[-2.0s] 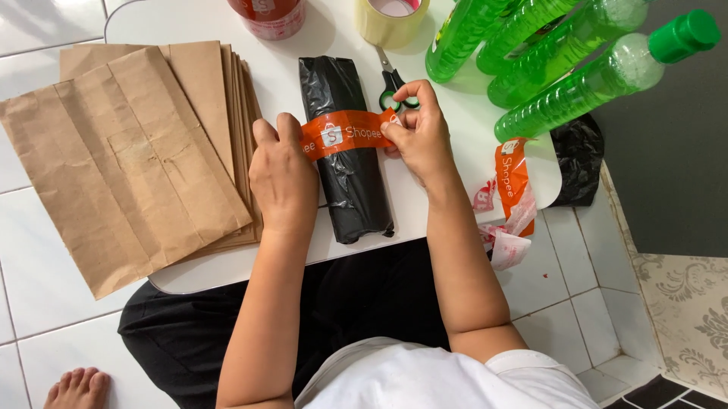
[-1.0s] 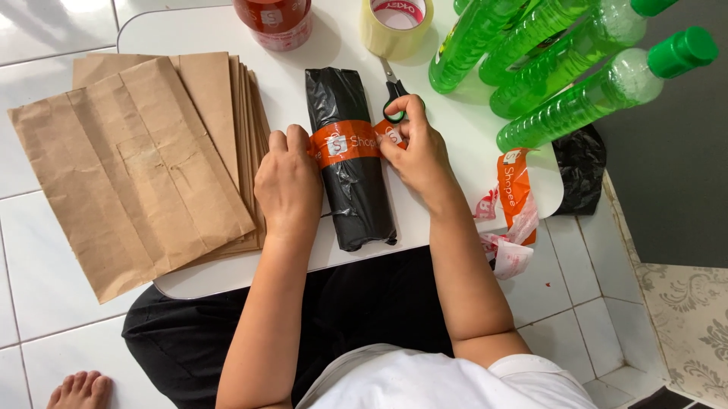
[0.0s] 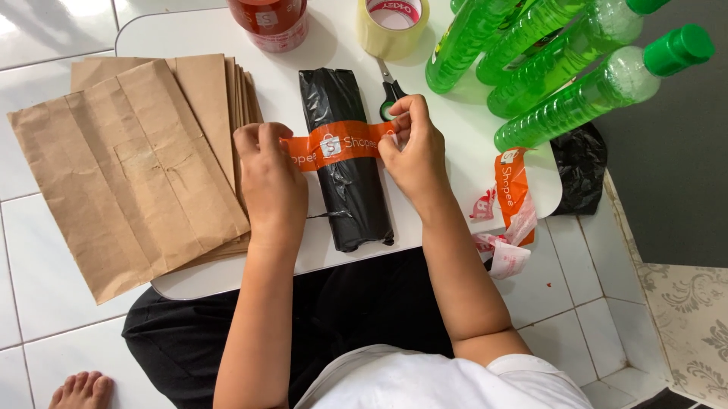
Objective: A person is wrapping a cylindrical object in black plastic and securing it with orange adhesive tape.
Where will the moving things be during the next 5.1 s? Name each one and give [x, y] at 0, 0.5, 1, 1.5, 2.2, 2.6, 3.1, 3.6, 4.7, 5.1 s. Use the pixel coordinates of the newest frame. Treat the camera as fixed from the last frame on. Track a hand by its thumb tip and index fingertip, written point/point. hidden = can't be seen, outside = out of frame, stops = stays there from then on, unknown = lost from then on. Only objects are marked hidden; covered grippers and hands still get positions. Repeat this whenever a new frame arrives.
black plastic-wrapped cylindrical package: [345, 160] [345, 160] [345, 160] [344, 160] [347, 159] [356, 156] [351, 152] [362, 154] [350, 135] [339, 133]
strip of orange Shopee tape: [342, 142] [341, 143] [342, 141] [341, 141] [342, 141] [351, 137] [348, 139] [359, 144] [352, 141] [358, 139]
left hand: [279, 149]/[284, 140] [276, 158]/[275, 133] [319, 147]/[318, 134] [296, 149]/[301, 128] [309, 158]/[307, 129] [317, 155]/[317, 118] [318, 152]/[303, 115] [324, 153]/[318, 127] [311, 146]/[303, 125] [303, 148]/[318, 130]
right hand: [392, 140]/[395, 116] [385, 126]/[386, 123] [363, 131]/[362, 129] [366, 125]/[362, 123] [355, 126]/[371, 108] [354, 130]/[388, 100] [346, 140]/[377, 92] [350, 158]/[380, 93] [373, 125]/[353, 107] [376, 119]/[364, 115]

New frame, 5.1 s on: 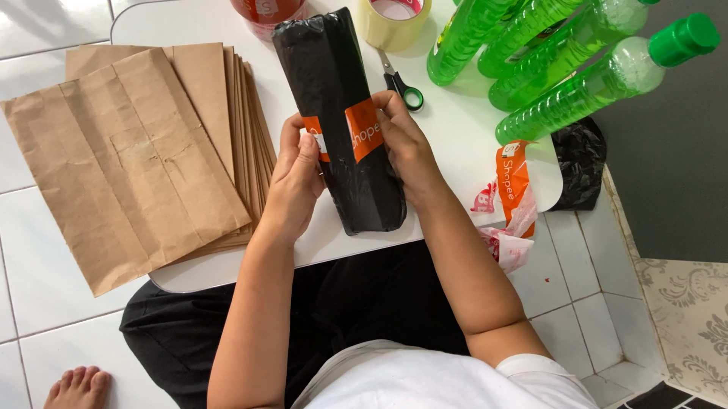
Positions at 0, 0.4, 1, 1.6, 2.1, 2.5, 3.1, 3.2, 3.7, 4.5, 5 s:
black plastic-wrapped cylindrical package: [341, 125] [325, 131] [307, 139] [306, 145] [307, 146] [302, 148] [310, 147] [316, 152] [318, 152] [310, 149] [311, 150]
strip of orange Shopee tape: [361, 131] [308, 131] [288, 129] [286, 132] [289, 135] [284, 134] [290, 130] [295, 132] [290, 132] [286, 130] [293, 131]
left hand: [305, 140]/[320, 121] [292, 122]/[309, 108] [280, 124]/[308, 116] [302, 132]/[294, 130] [307, 135]/[297, 132] [302, 132]/[293, 132] [298, 127]/[296, 130] [304, 128]/[301, 136] [297, 130]/[297, 134] stops
right hand: [379, 111]/[367, 107] [360, 122]/[346, 119] [330, 150]/[354, 113] [341, 124]/[349, 130] [318, 130]/[332, 137] [312, 141]/[315, 139] [334, 132]/[321, 106] [323, 137]/[312, 104] [342, 128]/[323, 111] [331, 141]/[312, 135] [324, 134]/[343, 84]

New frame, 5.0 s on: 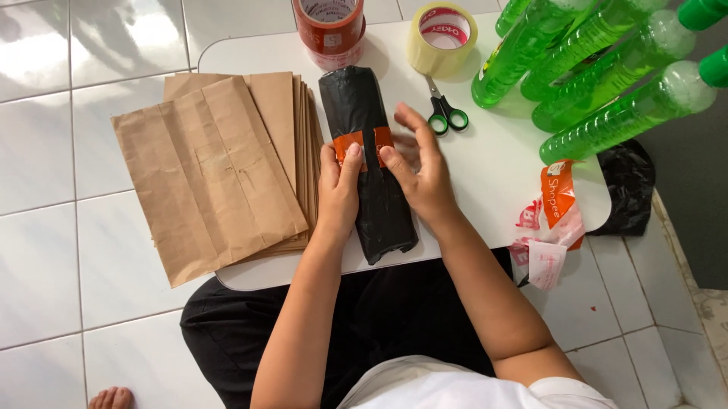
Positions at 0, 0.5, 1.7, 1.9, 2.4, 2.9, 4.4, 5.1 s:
black plastic-wrapped cylindrical package: [366, 164] [377, 171] [384, 185] [385, 185] [385, 186] [385, 186] [381, 177] [395, 166]
strip of orange Shopee tape: [351, 147] [359, 151] [368, 163] [368, 165] [369, 170] [369, 165] [368, 165] [390, 157]
left hand: [355, 146]/[356, 148] [371, 147]/[365, 155] [381, 153]/[368, 166] [375, 150]/[367, 167] [375, 154]/[366, 165] [378, 153]/[362, 166] [348, 148]/[364, 152] [363, 139]/[380, 134]
right hand: [381, 149]/[400, 105] [391, 150]/[402, 116] [400, 143]/[400, 127] [398, 143]/[400, 128] [397, 149]/[404, 130] [394, 149]/[402, 126] [384, 159]/[410, 114] [404, 159]/[392, 120]

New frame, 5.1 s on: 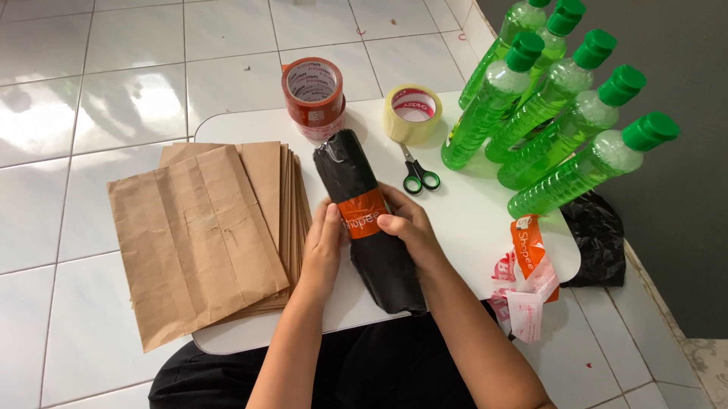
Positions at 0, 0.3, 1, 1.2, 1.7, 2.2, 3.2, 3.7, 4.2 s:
left hand: [338, 199]/[355, 194] [332, 203]/[344, 207] [352, 209]/[347, 198] [354, 211]/[343, 194] [350, 216]/[330, 183] [358, 218]/[333, 182] [356, 215]/[335, 174] [357, 216]/[341, 178] [359, 217]/[345, 180]
right hand: [376, 216]/[365, 181] [377, 206]/[374, 175] [389, 206]/[389, 172] [385, 202]/[388, 171] [378, 201]/[381, 172] [377, 202]/[375, 176] [376, 204]/[371, 173] [377, 204]/[378, 168] [375, 204]/[371, 174]

